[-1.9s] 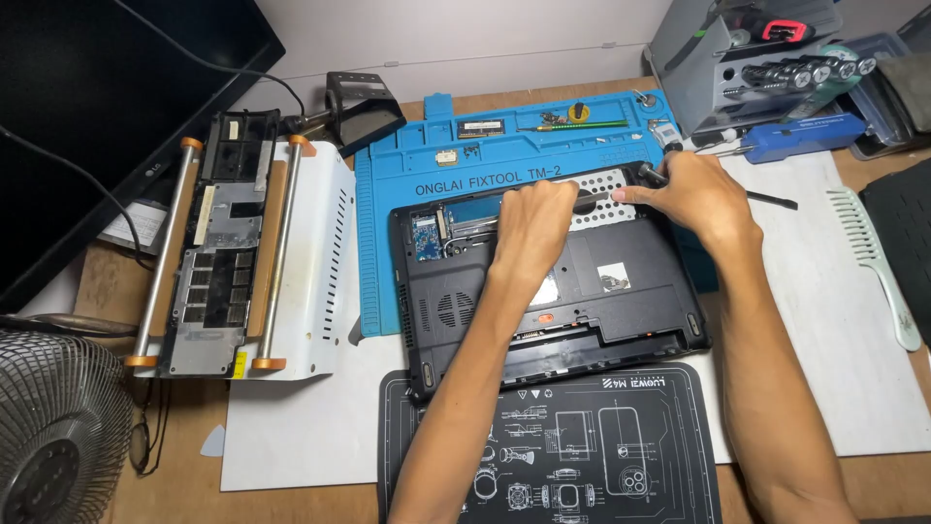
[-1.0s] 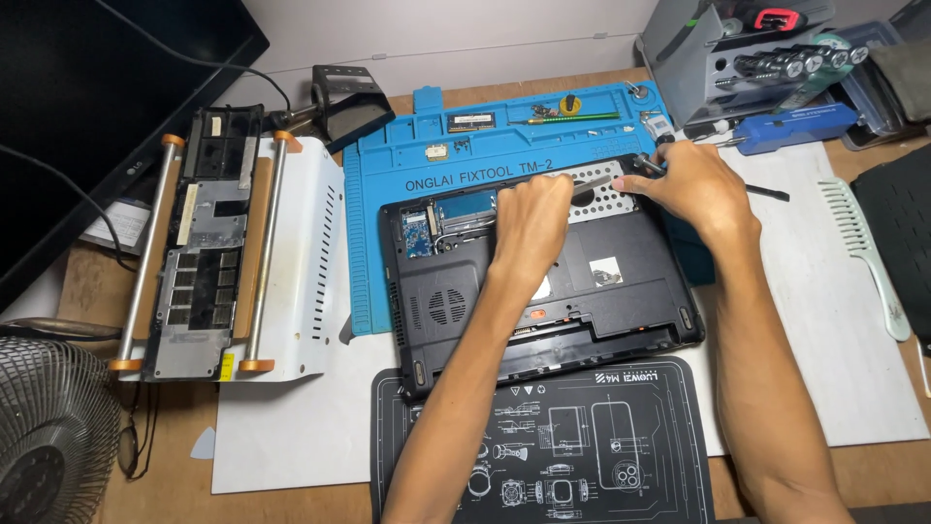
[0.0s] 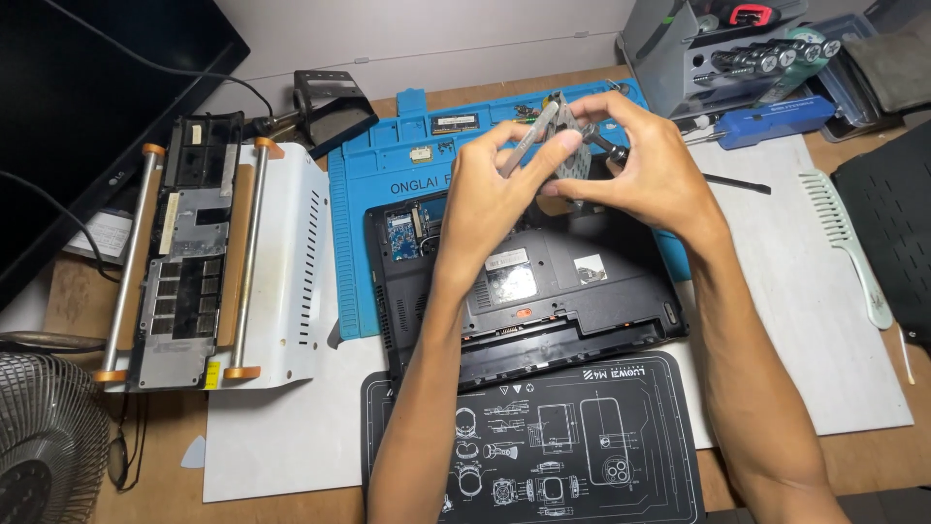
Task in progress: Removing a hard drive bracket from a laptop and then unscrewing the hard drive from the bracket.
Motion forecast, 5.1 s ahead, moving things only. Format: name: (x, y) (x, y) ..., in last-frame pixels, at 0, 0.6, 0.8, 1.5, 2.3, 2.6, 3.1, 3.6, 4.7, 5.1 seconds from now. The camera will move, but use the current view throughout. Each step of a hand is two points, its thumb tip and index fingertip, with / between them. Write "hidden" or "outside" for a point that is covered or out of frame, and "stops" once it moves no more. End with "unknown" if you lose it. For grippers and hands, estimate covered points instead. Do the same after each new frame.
hard drive in perforated metal bracket: (567, 154) (537, 150) (522, 151) (520, 159) (523, 128) (506, 118) (479, 105) (485, 115) (497, 146) (492, 146)
metal tweezers: (529, 137) (492, 124) (473, 120) (467, 122) (450, 141) (446, 165) (560, 169) (719, 186) (721, 239) (740, 241)
black and silver precision screwdriver: (611, 150) (658, 131) (653, 145) (646, 177) (661, 183) stops
left hand: (572, 139)/(564, 145) (530, 144)/(505, 184) (522, 134)/(491, 179) (519, 135)/(499, 155) (506, 96)/(484, 147) (473, 101)/(482, 120) (439, 95)/(453, 115) (446, 97)/(465, 85) (480, 108)/(494, 105) (474, 110)/(485, 105)
right hand: (550, 187)/(567, 122) (662, 148)/(652, 140) (650, 168)/(654, 151) (641, 187)/(650, 176) (509, 228)/(507, 216) (517, 220)/(509, 217) (604, 166)/(610, 177) (705, 103)/(717, 113) (720, 173)/(703, 155) (766, 159)/(740, 143)

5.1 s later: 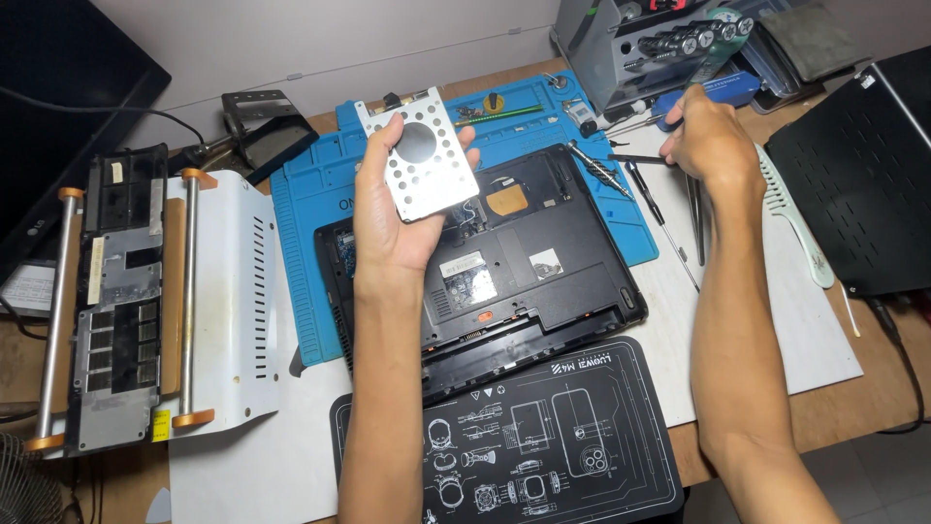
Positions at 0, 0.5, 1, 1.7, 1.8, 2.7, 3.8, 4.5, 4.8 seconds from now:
hard drive in perforated metal bracket: (423, 154) (412, 155) (402, 169) (418, 166) (421, 167) (444, 170) (467, 165) (467, 171) (464, 172)
black and silver precision screwdriver: (601, 172) (601, 172) (574, 163) (543, 130) (523, 124) (501, 172) (479, 185) (494, 205) (492, 203)
left hand: (398, 121)/(412, 114) (380, 118)/(401, 110) (383, 147)/(395, 134) (436, 154)/(429, 135) (440, 156)/(434, 140) (465, 166)/(467, 165) (481, 183)/(472, 188) (482, 195)/(470, 207) (478, 193)/(466, 205)
right hand: (699, 138)/(674, 125) (667, 150)/(649, 142) (606, 171)/(597, 160) (575, 150)/(591, 128) (551, 144)/(570, 129) (530, 175)/(532, 166) (511, 167)/(544, 194) (503, 215)/(537, 169) (519, 213)/(543, 175)

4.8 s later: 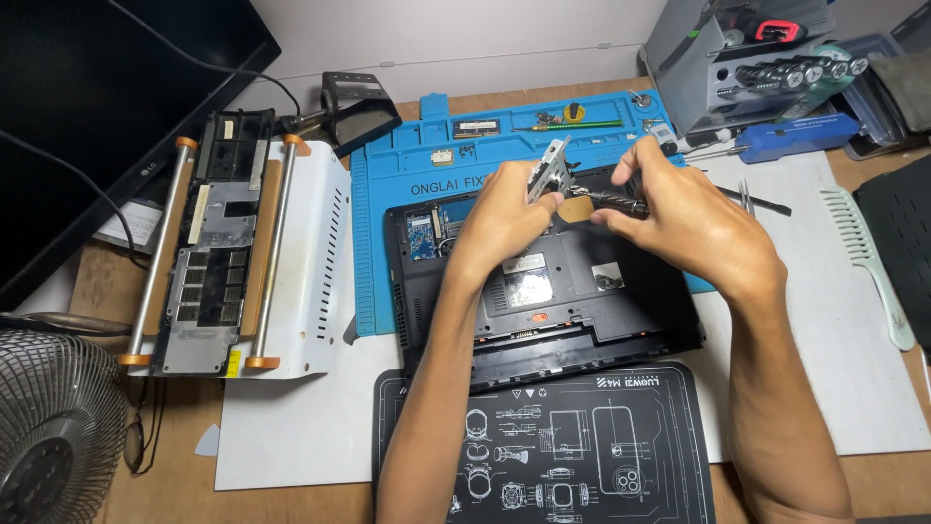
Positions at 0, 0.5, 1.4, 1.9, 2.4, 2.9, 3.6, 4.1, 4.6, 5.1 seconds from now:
hard drive in perforated metal bracket: (548, 175) (543, 185) (557, 213) (563, 211) (573, 204) (574, 199) (588, 193) (590, 197) (591, 200) (557, 239)
black and silver precision screwdriver: (617, 201) (607, 194) (647, 199) (658, 193) (668, 165) (674, 167) (669, 166) (671, 171) (672, 171) (628, 191)
left hand: (558, 197)/(545, 207) (558, 192)/(567, 179) (583, 206)/(597, 184) (593, 187)/(590, 206) (606, 172)/(610, 184) (602, 162)/(614, 171) (370, 166)/(376, 167) (387, 168)/(387, 167) (376, 175)/(386, 160) (418, 174)/(425, 165)
right hand: (599, 222)/(629, 189) (602, 183)/(638, 226) (619, 209)/(632, 199) (641, 203)/(656, 203) (617, 174)/(618, 157) (613, 179)/(617, 172) (617, 179)/(633, 170) (618, 185)/(631, 173) (623, 184)/(631, 180) (585, 214)/(585, 206)

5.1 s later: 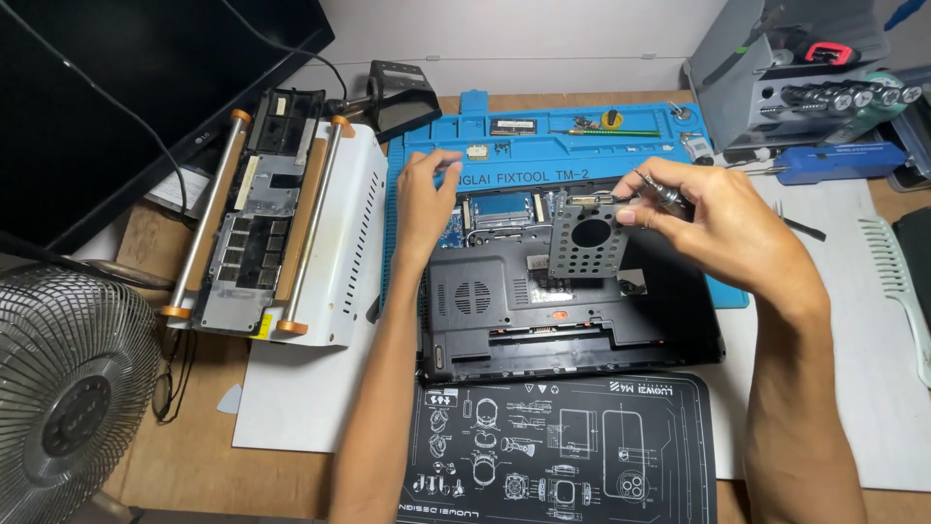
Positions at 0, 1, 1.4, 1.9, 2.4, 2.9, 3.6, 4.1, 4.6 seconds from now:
hard drive in perforated metal bracket: (589, 237) (523, 200) (533, 202) (533, 202) (536, 198) (533, 200) (540, 204) stops
black and silver precision screwdriver: (665, 196) (600, 196) (585, 240) (587, 239) (598, 241) (593, 243) (583, 237) (582, 241) (590, 256)
left hand: (455, 165)/(462, 157) (494, 143)/(555, 172) (512, 144)/(568, 173) (516, 142)/(567, 169) (527, 145)/(558, 171) (521, 142)/(547, 168) (535, 150)/(546, 155) stops
right hand: (619, 216)/(621, 208) (598, 218)/(576, 189) (568, 252)/(563, 232) (575, 255)/(571, 236) (561, 239)/(565, 254) (566, 247)/(586, 258) (558, 238)/(579, 267) (575, 239)/(617, 275) (561, 270)/(585, 250)

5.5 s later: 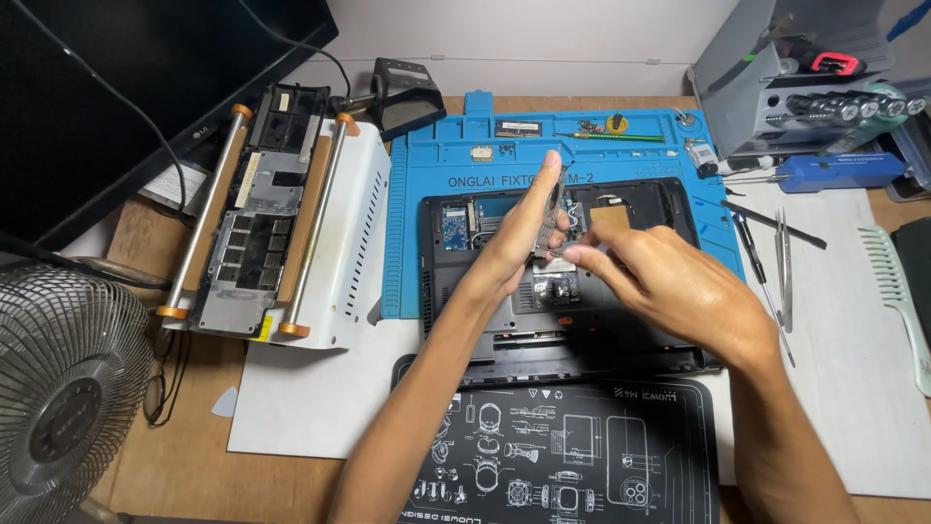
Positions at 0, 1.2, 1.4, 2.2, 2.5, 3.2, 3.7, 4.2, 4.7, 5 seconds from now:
hard drive in perforated metal bracket: (551, 211) (541, 204) (536, 199) (553, 204) (556, 207) (551, 195) (562, 192) (579, 184) (589, 181) (589, 183)
black and silver precision screwdriver: (589, 253) (599, 254) (601, 250) (631, 213) (631, 216) (636, 207) (631, 221) (653, 205) (668, 200) (665, 201)
left hand: (551, 157)/(563, 164) (537, 146)/(567, 186) (518, 140)/(562, 185) (556, 188)/(521, 111) (574, 182)/(589, 181) (563, 174)/(565, 189) (558, 162)/(564, 179) (546, 159)/(560, 170) (459, 163)/(463, 156) (448, 164)/(449, 160)
right hand: (571, 257)/(598, 272) (570, 267)/(592, 249) (576, 260)/(608, 253) (607, 215)/(623, 228) (602, 217)/(619, 226) (624, 208)/(637, 220) (577, 214)/(607, 249) (610, 201)/(622, 218) (620, 197)/(638, 215) (617, 200)/(638, 218)

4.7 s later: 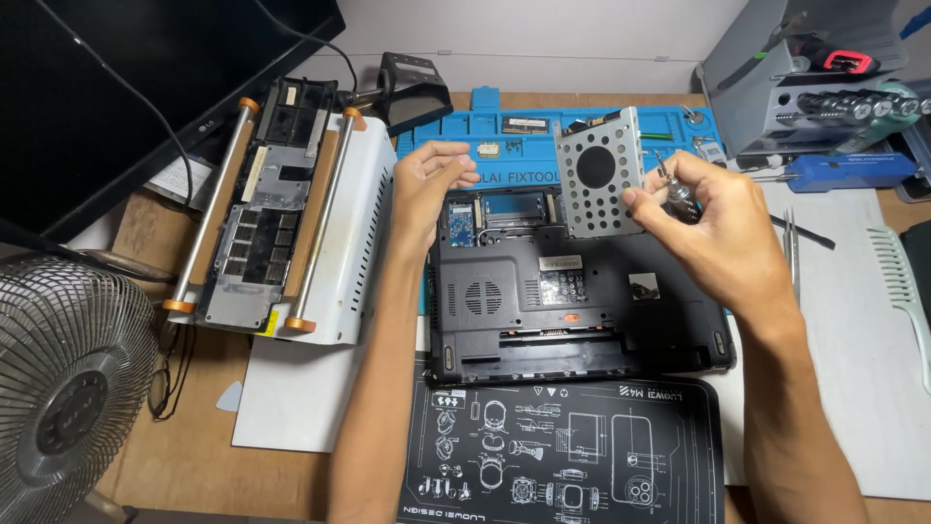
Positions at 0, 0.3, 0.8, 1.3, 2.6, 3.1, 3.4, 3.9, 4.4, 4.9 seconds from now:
hard drive in perforated metal bracket: (599, 176) (599, 178) (597, 184) (596, 186) (579, 183) (550, 198) (530, 183) (531, 191) (521, 188) (522, 192)
black and silver precision screwdriver: (679, 196) (676, 197) (673, 198) (671, 198) (664, 195) (631, 208) (608, 219) (612, 223) stops
left hand: (466, 157)/(470, 150) (455, 159)/(456, 154) (440, 164)/(444, 150) (435, 167)/(432, 137) (519, 158)/(501, 206) (560, 206)/(560, 207) (557, 202)/(548, 187) (556, 212)/(548, 188) stops
right hand: (631, 192)/(648, 211) (627, 196)/(648, 214) (625, 196)/(649, 215) (625, 197)/(653, 218) (619, 191)/(628, 216) (610, 221)/(614, 215) (609, 236)/(602, 203) (607, 242)/(603, 218) (601, 236)/(598, 219) (598, 239)/(592, 223)

